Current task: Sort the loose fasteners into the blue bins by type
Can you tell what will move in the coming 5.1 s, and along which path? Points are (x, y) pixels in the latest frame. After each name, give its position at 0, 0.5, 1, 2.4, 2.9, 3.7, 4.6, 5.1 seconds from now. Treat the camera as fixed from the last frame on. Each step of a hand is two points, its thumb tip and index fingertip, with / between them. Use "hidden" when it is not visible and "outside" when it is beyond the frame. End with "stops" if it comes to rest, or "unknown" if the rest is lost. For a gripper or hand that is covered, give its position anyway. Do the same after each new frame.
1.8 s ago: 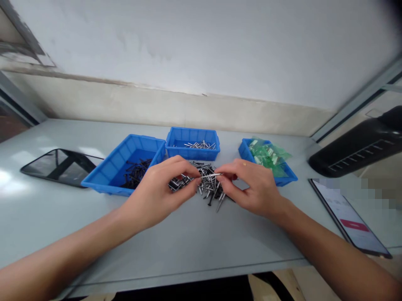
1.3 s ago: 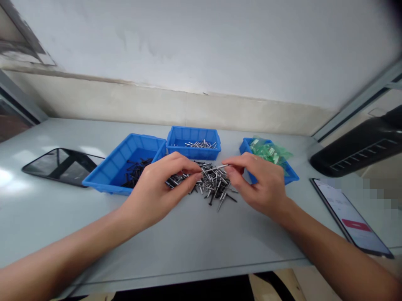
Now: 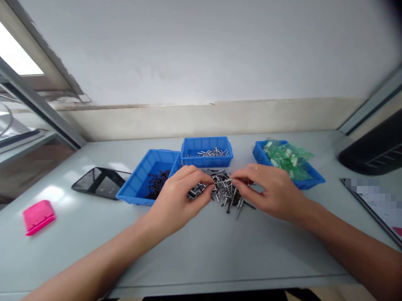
silver screw: (223, 181) (230, 190) (230, 184) (225, 201) (228, 195) (221, 191) (225, 183) (226, 184)
left hand: (211, 188)/(212, 189) (217, 196)/(220, 197) (213, 193)/(216, 194) (220, 206)/(220, 212) (219, 202)/(222, 206) (214, 194)/(218, 195) (213, 190)/(215, 192) (213, 187)/(214, 190)
right hand: (236, 185)/(232, 185) (241, 191)/(233, 191) (242, 186)/(235, 185) (238, 205)/(228, 203) (238, 196)/(230, 195) (227, 197)/(226, 197) (237, 186)/(232, 184) (236, 191)/(233, 187)

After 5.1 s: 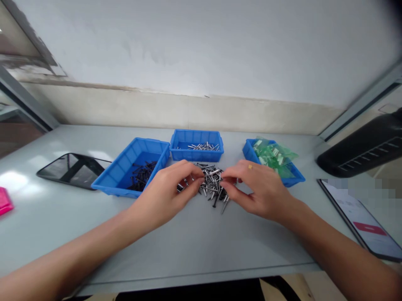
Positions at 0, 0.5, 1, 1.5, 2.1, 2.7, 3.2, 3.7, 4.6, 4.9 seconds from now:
left hand: (200, 181)/(202, 184) (200, 182)/(199, 187) (201, 181)/(205, 167) (200, 198)/(206, 191) (198, 193)/(198, 195) (201, 190)/(203, 190) (207, 195)/(207, 187) (203, 189)/(205, 185) (206, 189)/(207, 188) (206, 192)/(210, 188)
right hand: (223, 186)/(221, 181) (221, 191)/(210, 176) (222, 181)/(212, 159) (221, 171)/(220, 140) (224, 168)/(218, 142) (213, 193)/(211, 191) (215, 191)/(213, 194) (219, 186)/(215, 186) (223, 187)/(220, 186) (215, 192)/(214, 191)

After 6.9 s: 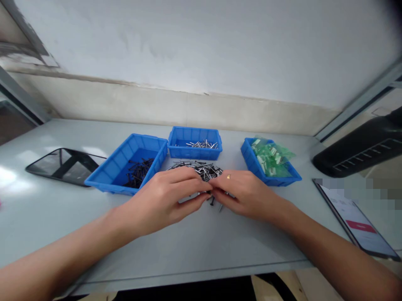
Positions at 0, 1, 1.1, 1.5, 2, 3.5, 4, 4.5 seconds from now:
silver screw: hidden (207, 191) (205, 196) (205, 194) (208, 179) hidden hidden (207, 191)
left hand: (203, 197)/(213, 193) (202, 195)/(209, 196) (204, 200)/(206, 202) (202, 198)/(209, 198) (201, 186)/(207, 182) (198, 188)/(198, 185) (199, 189)/(199, 186) (199, 195)/(202, 194)
right hand: (213, 191)/(212, 193) (217, 197)/(212, 195) (215, 202)/(212, 199) (216, 202)/(213, 202) (217, 186)/(214, 184) (214, 182)/(213, 183) (215, 185)/(213, 185) (217, 194)/(213, 194)

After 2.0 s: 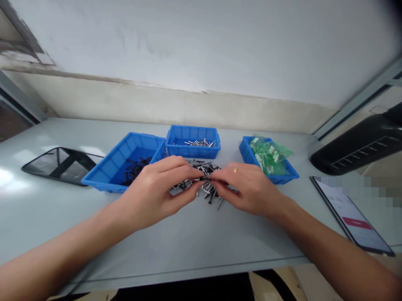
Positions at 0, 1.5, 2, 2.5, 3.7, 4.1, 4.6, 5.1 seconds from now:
silver screw: (206, 178) hidden hidden (205, 190) (205, 183) (207, 193) (201, 184) (200, 196)
left hand: (199, 186)/(204, 181) (195, 187)/(196, 185) (197, 188)/(197, 186) (197, 194)/(199, 194) (199, 189)/(206, 184) (200, 200)/(205, 196) (195, 190)/(199, 186) (200, 202)/(199, 202)
right hand: (215, 185)/(212, 183) (212, 181)/(211, 183) (213, 185)/(211, 184) (215, 193)/(211, 193) (214, 185)/(212, 183) (210, 193)/(210, 195) (216, 189)/(214, 188) (214, 198)/(211, 200)

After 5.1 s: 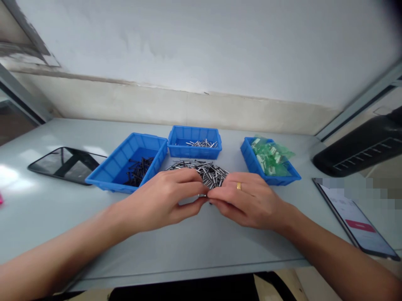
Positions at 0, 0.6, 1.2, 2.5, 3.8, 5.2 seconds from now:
silver screw: (202, 196) (202, 180) (207, 191) (207, 188) (217, 177) (214, 171)
left hand: (202, 202)/(201, 202) (199, 186)/(204, 183) (201, 197)/(210, 192) (203, 193)/(212, 190) (201, 182)/(203, 184) (194, 175)/(196, 176)
right hand: (216, 198)/(213, 199) (218, 184)/(215, 182) (212, 194)/(213, 198) (210, 201)/(206, 190) (223, 181)/(220, 177) (224, 176)/(218, 174)

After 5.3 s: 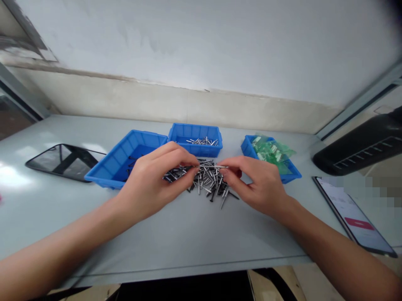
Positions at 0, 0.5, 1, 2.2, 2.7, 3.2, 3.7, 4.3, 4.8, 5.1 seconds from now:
silver screw: hidden hidden hidden hidden hidden hidden (203, 187) (205, 182) (206, 181) (209, 181)
left hand: (193, 172)/(195, 172) (193, 172)/(195, 172) (194, 174)/(196, 174) (202, 200)/(202, 198) (199, 203)/(200, 203) (194, 193)/(195, 194) (198, 191)/(200, 187) (199, 185)/(200, 185) stops
right hand: (224, 173)/(218, 170) (225, 171)/(218, 169) (224, 172)/(217, 169) (219, 165)/(216, 138) (224, 160)/(217, 145) (215, 183)/(209, 181) (210, 187)/(212, 190) (215, 184)/(210, 183) stops

